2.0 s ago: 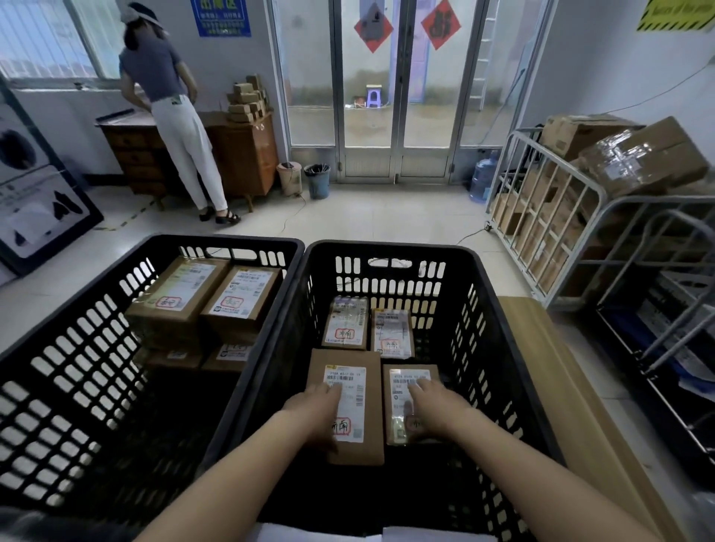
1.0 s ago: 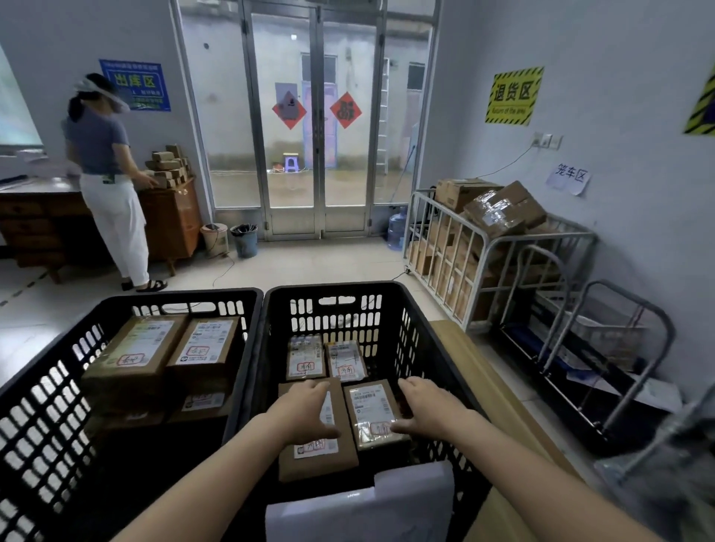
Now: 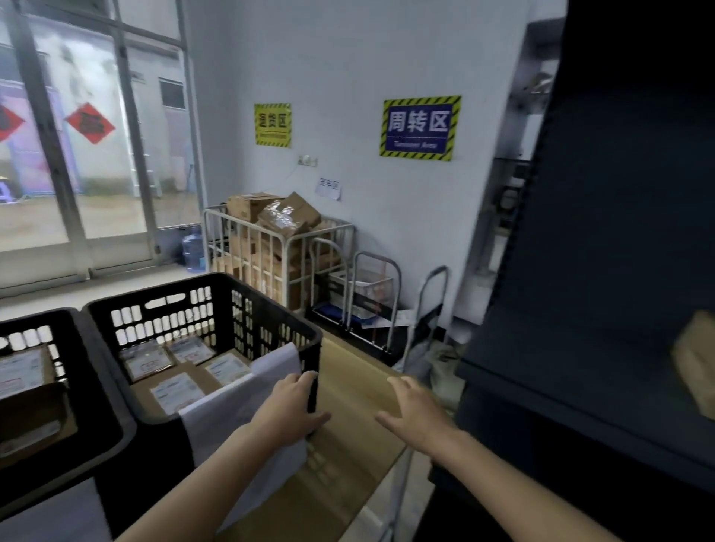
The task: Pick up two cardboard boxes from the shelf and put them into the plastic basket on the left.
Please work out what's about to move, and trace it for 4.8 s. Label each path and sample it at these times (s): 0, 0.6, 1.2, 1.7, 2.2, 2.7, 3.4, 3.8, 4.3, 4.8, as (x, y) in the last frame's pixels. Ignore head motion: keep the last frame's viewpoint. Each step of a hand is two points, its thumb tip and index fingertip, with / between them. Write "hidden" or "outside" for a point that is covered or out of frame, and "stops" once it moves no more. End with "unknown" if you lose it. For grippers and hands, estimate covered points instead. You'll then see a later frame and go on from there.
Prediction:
large cardboard box with yellow-logo label: (698, 363) (698, 363) (698, 363) (698, 363) outside (679, 339) outside stops
left hand: (334, 406)/(318, 362) (538, 411)/(522, 369) outside/(701, 380) outside/(681, 345) outside (656, 383)/(662, 370) outside outside outside outside
right hand: (373, 406)/(385, 370) (617, 423)/(624, 379) outside outside outside outside outside outside outside outside

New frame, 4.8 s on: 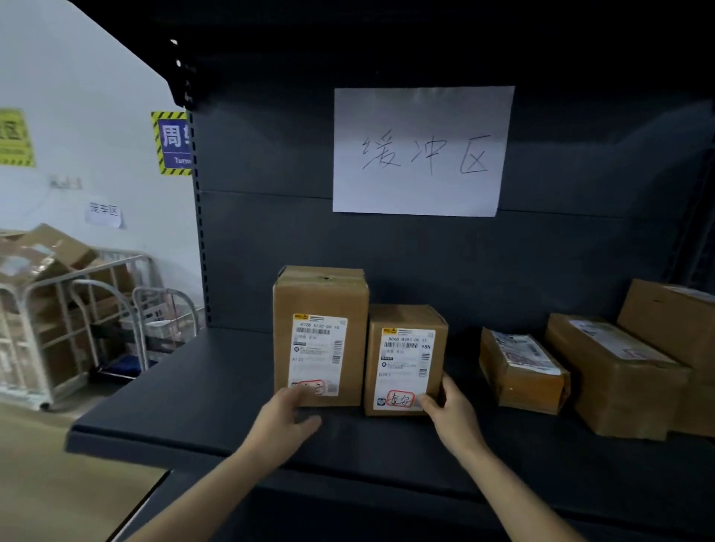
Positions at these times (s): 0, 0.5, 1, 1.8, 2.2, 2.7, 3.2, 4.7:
large cardboard box with yellow-logo label: (321, 335) (321, 335) (315, 333) (262, 343) (121, 381) outside hidden hidden
small cardboard box with yellow-logo label: (404, 360) (402, 352) (400, 350) (368, 350) (280, 366) (0, 429) outside hidden
left hand: (318, 418)/(321, 391) (287, 407)/(261, 352) (301, 367)/(289, 355) (225, 360)/(223, 364) (79, 405)/(85, 414) outside unknown
right hand: (419, 395)/(427, 367) (409, 391)/(422, 360) (411, 369)/(417, 356) (388, 361)/(387, 353) (300, 377)/(303, 371) (22, 447)/(38, 437) outside unknown

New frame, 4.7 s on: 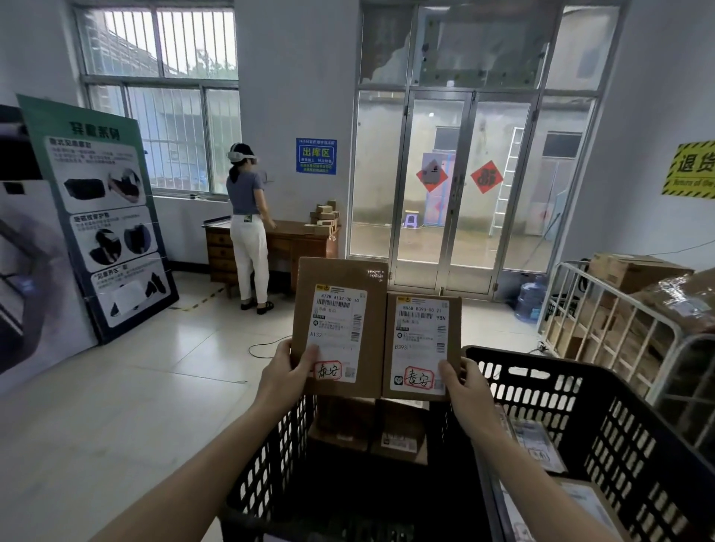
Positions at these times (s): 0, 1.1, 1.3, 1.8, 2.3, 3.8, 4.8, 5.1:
large cardboard box with yellow-logo label: (340, 326) (329, 466) (332, 466) (325, 498) (323, 504) (326, 503) (330, 498) (330, 498)
small cardboard box with yellow-logo label: (422, 345) (409, 487) (406, 487) (401, 523) (396, 520) (396, 529) (397, 518) (397, 518)
left hand: (315, 341)/(309, 340) (308, 479)/(303, 490) (310, 477)/(305, 486) (298, 528)/(303, 528) (303, 521)/(304, 518) (305, 540)/(330, 461) (347, 506)/(348, 443) (359, 504)/(358, 442)
right hand: (441, 360)/(442, 358) (423, 517)/(418, 518) (418, 516)/(414, 519) (411, 541)/(412, 537) outside/(408, 540) (394, 541)/(385, 492) (383, 519)/(390, 453) (391, 518)/(399, 454)

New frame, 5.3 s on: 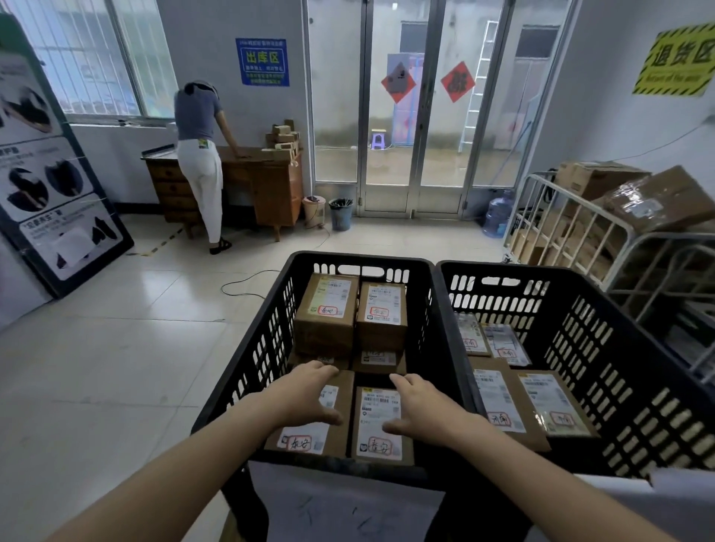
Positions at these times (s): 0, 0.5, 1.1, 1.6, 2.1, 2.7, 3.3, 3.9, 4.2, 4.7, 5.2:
left hand: (347, 416)/(342, 361) (326, 424)/(322, 367) outside/(489, 482) outside unknown
right hand: (378, 424)/(386, 368) (372, 433)/(395, 372) outside unknown

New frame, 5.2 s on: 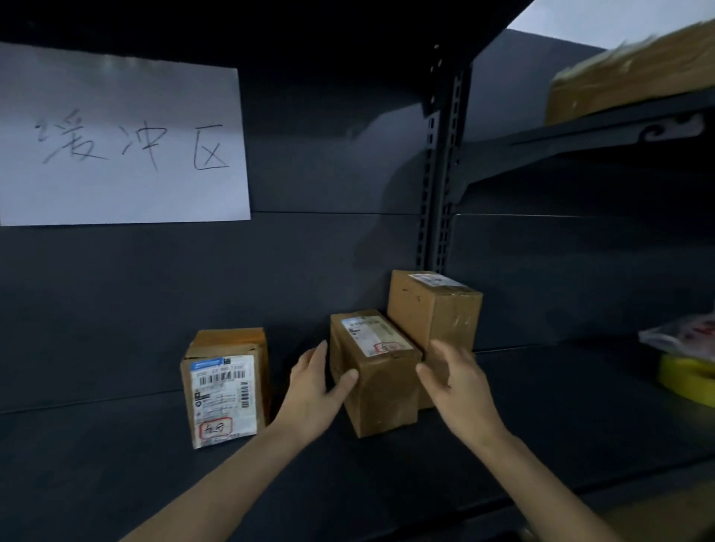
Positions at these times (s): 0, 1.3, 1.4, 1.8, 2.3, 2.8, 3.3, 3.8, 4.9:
small orange-taped box with blue-logo label: (227, 388) (227, 388) (227, 388) (227, 388) (227, 378) (219, 366) (160, 409) outside hidden
long taped cardboard box with blue-logo label: (374, 370) (328, 361) (326, 360) (307, 357) (306, 356) (303, 336) (264, 359) (44, 428) hidden
left hand: (357, 367)/(332, 334) (295, 438)/(277, 385) (268, 442)/(259, 403) (206, 449)/(166, 387) (215, 449)/(216, 380) (209, 436)/(200, 362) (158, 494)/(131, 404) outside unknown
right hand: (416, 364)/(427, 336) (337, 418)/(347, 377) (333, 415)/(342, 376) (306, 413)/(322, 362) (303, 409)/(314, 359) (309, 377)/(321, 336) (280, 408)/(288, 357) (60, 500)/(83, 421) unknown

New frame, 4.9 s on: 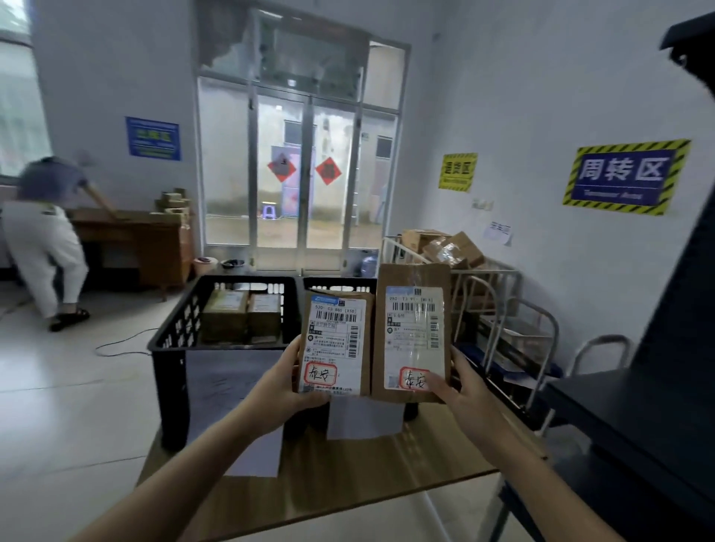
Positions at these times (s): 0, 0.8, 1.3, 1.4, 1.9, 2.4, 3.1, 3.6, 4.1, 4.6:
small orange-taped box with blue-logo label: (335, 342) (299, 283) (263, 278) (255, 278) (215, 296) (219, 336) (224, 335) stops
long taped cardboard box with blue-logo label: (411, 332) (351, 271) (312, 265) (302, 265) (259, 288) (260, 333) (264, 331) (261, 324) stops
left hand: (327, 397)/(320, 332) (300, 319)/(279, 280) (267, 311)/(247, 278) (259, 309)/(239, 277) (217, 322)/(207, 299) (211, 359)/(219, 347) (218, 354)/(225, 343) (217, 353)/(219, 320) (219, 348)/(223, 321) (231, 339)/(222, 302)
right hand: (423, 372)/(429, 339) (363, 291)/(364, 272) (323, 286)/(321, 270) (313, 284)/(312, 268) (267, 301)/(269, 288) (267, 344)/(268, 343) (270, 341)/(268, 344) (257, 335)/(261, 319) (257, 337)/(260, 322) (270, 320)/(273, 300)

